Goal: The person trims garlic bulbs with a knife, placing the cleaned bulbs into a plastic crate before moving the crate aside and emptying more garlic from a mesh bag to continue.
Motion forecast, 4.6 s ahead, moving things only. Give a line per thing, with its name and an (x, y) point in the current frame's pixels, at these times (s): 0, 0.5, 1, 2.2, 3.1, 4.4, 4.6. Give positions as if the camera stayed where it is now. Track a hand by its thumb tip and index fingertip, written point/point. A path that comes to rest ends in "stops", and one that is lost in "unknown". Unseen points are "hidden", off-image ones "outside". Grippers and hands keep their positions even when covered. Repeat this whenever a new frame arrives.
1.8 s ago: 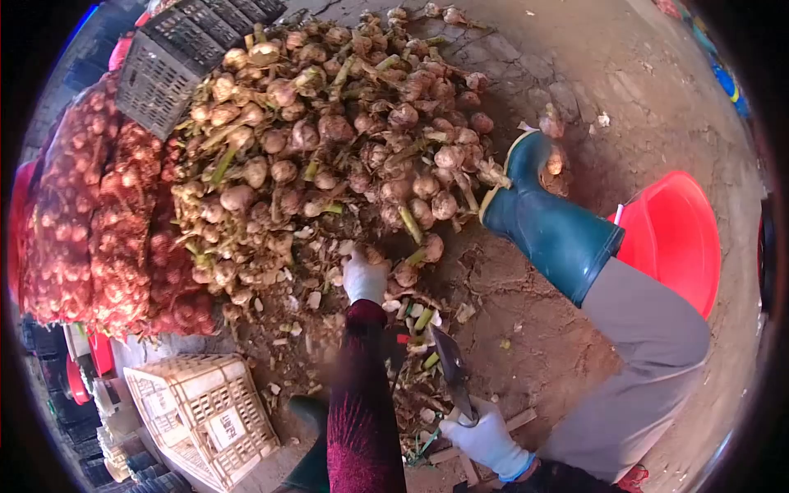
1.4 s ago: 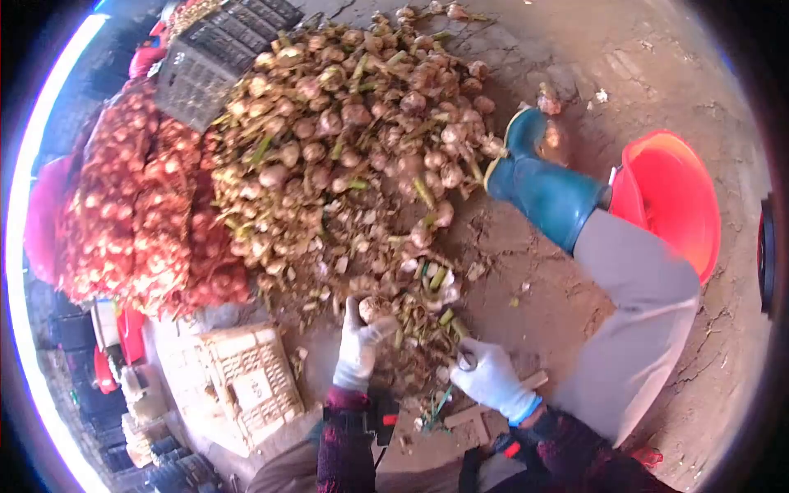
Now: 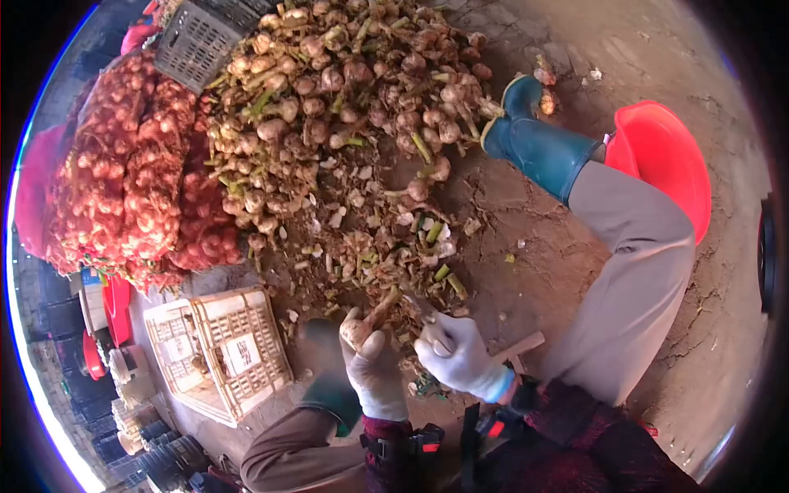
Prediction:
broad-bladed knife: (425, 318) (411, 306) (495, 232) (421, 318) (427, 342) (401, 381) (404, 372)
garlic bulb: (418, 190) (418, 190) (386, 183) (343, 392) (201, 406) hidden hidden
left hand: (383, 334)/(356, 308) (253, 296)/(254, 273) (393, 189)/(381, 181) (376, 397)/(346, 365) (228, 373)/(226, 347) (374, 375)/(340, 351) (375, 368)/(342, 345)
right hand: (421, 340)/(425, 340) (425, 349)/(425, 342) (472, 285)/(477, 288) (455, 339)/(457, 331) (425, 357)/(430, 350) (449, 377)/(451, 367) (450, 367)/(449, 357)

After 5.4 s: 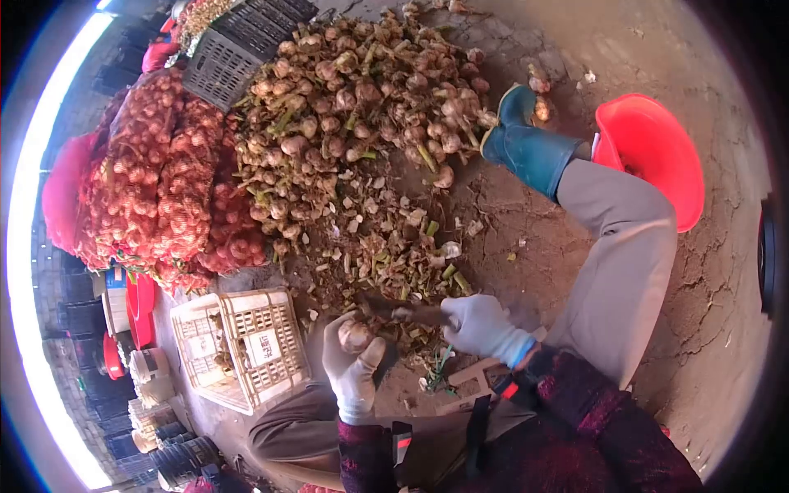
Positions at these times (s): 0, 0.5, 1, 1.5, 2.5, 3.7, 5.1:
broad-bladed knife: (413, 313) (397, 348) (420, 291) (427, 285) (436, 320) (393, 353) (443, 308)
garlic bulb: (355, 335) (374, 336) (364, 339) (371, 327) hidden hidden hidden
garlic bulb: (444, 176) (444, 176) (444, 176) (444, 176) (444, 176) (368, 330) (372, 323)
left hand: (382, 345)/(349, 315) (370, 349)/(369, 329) (380, 353)/(373, 333) (384, 333)/(379, 317) (257, 371)/(252, 353) (379, 354)/(357, 319) (392, 336)/(361, 309)
right hand: (449, 326)/(450, 317) (442, 349)/(439, 331) (453, 309)/(453, 301) (453, 311)/(454, 306) (439, 334)/(440, 322) (445, 357)/(445, 345) (449, 318)/(452, 312)

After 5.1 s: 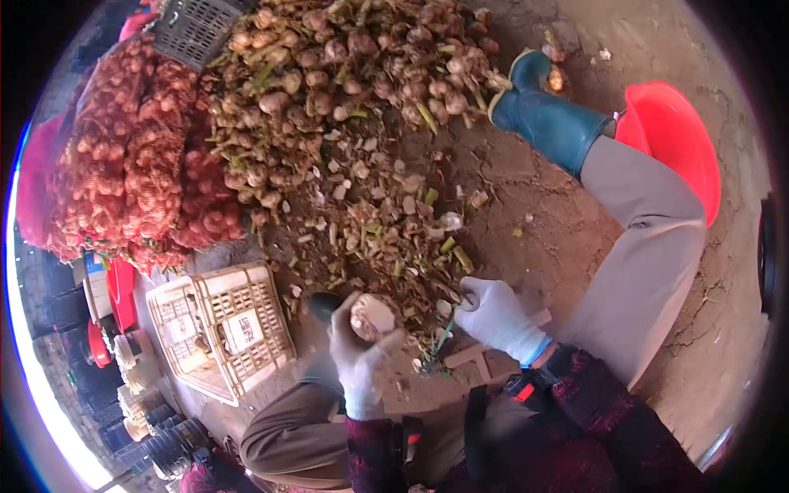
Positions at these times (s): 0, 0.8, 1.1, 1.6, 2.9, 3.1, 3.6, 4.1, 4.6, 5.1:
broad-bladed knife: (451, 293) (438, 296) hidden hidden (405, 352) (444, 272) (431, 295) (448, 294) (441, 248) (403, 358)
garlic bulb: (274, 102) (274, 102) (274, 102) (324, 145) (370, 342) (346, 374) (371, 310) hidden hidden hidden
garlic bulb: hidden hidden hidden hidden hidden hidden hidden hidden (340, 213) (357, 342)
left hand: (395, 331)/(356, 296) (224, 348)/(233, 316) (267, 125)/(251, 127) (330, 140)/(321, 138) (379, 359)/(359, 335) (387, 395)/(339, 355) (382, 325)/(368, 303) (316, 185)/(314, 185) (344, 220)/(329, 201) (371, 351)/(350, 329)
right hand: (459, 305)/(460, 298) (443, 316)/(447, 303) (440, 293)/(443, 284) (444, 278)/(451, 273) (447, 339)/(442, 329) (472, 295)/(472, 288) (440, 326)/(446, 318) (439, 307)/(446, 296) (445, 290)/(450, 287) (451, 355)/(450, 342)

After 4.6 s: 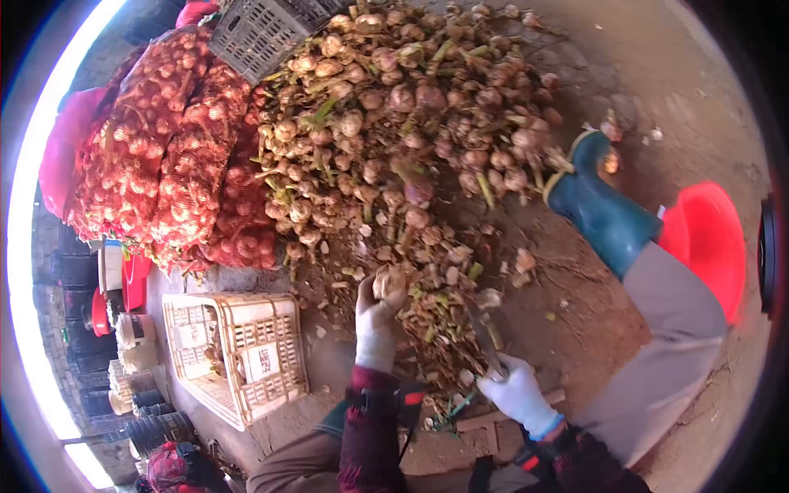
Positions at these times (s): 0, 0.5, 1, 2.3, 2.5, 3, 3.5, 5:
broad-bladed knife: (483, 335) (432, 435) (453, 385) (418, 432) (418, 425) (466, 374) (524, 335) hidden
garlic bulb: (391, 285) (393, 419) (401, 433) (396, 417) (398, 410) (376, 448) hidden hidden
left hand: (394, 294)/(380, 269) (406, 430)/(387, 405) (423, 439)/(401, 410) (407, 429)/(393, 404) (409, 419)/(393, 398) (396, 459)/(372, 443) (217, 478)/(209, 467) outside/(293, 487)
right hand: (481, 376)/(484, 373) (475, 437)/(477, 427) (489, 403)/(488, 395) (469, 434)/(467, 423) (469, 424)/(466, 413) (491, 394)/(495, 385) (519, 363)/(524, 340) (458, 401)/(462, 384)

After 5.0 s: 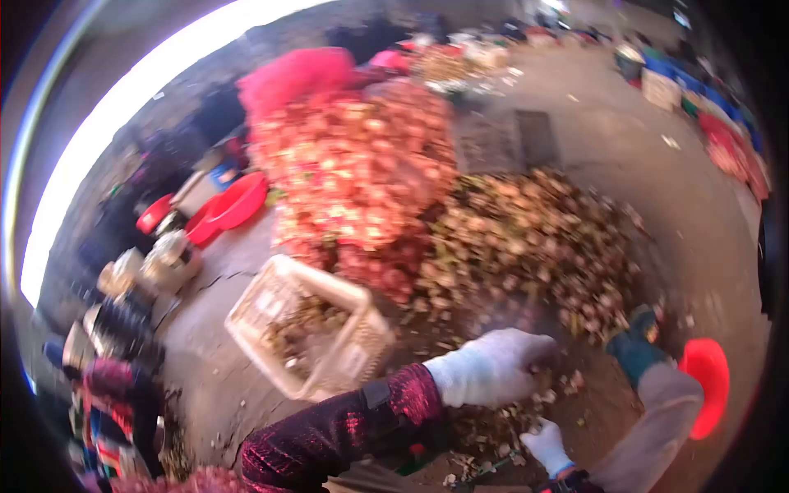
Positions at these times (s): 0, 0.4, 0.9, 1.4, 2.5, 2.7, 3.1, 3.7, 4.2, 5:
broad-bladed knife: hidden (563, 388) (564, 382) (563, 397) (506, 442) (496, 445) (494, 445) (498, 435) (527, 420) (532, 420)
garlic bulb: hidden (527, 237) (524, 243) (526, 366) (507, 416) (490, 419) (490, 421) (486, 418) (496, 410) (336, 330)
left hand: (541, 378)/(549, 355) (520, 262)/(513, 233) (515, 265)/(505, 239) (531, 378)/(533, 365) (518, 432)/(501, 405) (503, 427)/(486, 409) (503, 425)/(487, 410) (494, 421)/(485, 403) (513, 422)/(499, 395) (409, 311)/(406, 314)
right hand: (525, 435)/(528, 427) (551, 410)/(554, 409) (554, 398)/(560, 399) (559, 414)/(558, 413) (537, 455)/(537, 446) (529, 456)/(529, 448) (520, 453)/(522, 445) (525, 448)/(530, 439) (535, 440)/(538, 437) (529, 432)/(530, 432)

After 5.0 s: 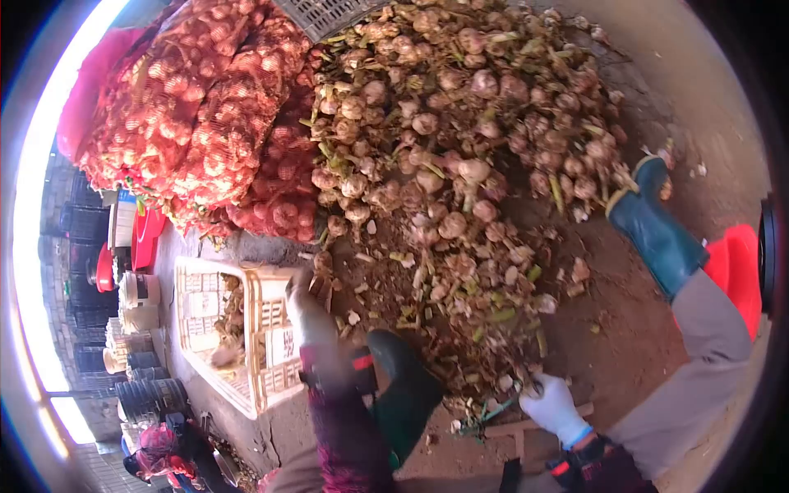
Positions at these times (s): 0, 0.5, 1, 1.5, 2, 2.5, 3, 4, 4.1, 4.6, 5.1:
broad-bladed knife: (526, 370) (529, 331) (510, 403) (487, 435) (486, 418) (527, 385) (530, 367) (508, 368) (519, 361) (552, 350) (477, 452)
garlic bulb: hidden (344, 255) (467, 391) (465, 412) (465, 424) (470, 397) (465, 430) hidden hidden hidden hidden
garlic bulb: (452, 226) (452, 226) (452, 226) (452, 226) (452, 226) (452, 226) (452, 226) (452, 226) (452, 226) (458, 266) (459, 447)
left hand: (297, 276)/(305, 271) (346, 264)/(338, 249) (495, 412)/(470, 366) (471, 418)/(459, 396) (487, 437)/(462, 412) (499, 415)/(466, 372) (483, 448)/(466, 405) (322, 312)/(328, 295) (415, 242)/(415, 244) (462, 269)/(457, 259) (468, 453)/(447, 414)
right hand: (524, 393)/(527, 387) (521, 363)/(532, 364) (537, 419)/(545, 412) (532, 436)/(531, 428) (520, 422)/(515, 409) (527, 406)/(526, 400) (533, 411)/(533, 400) (532, 396)/(535, 387) (533, 390)/(539, 382) (550, 376)/(553, 373) (527, 450)/(528, 441)

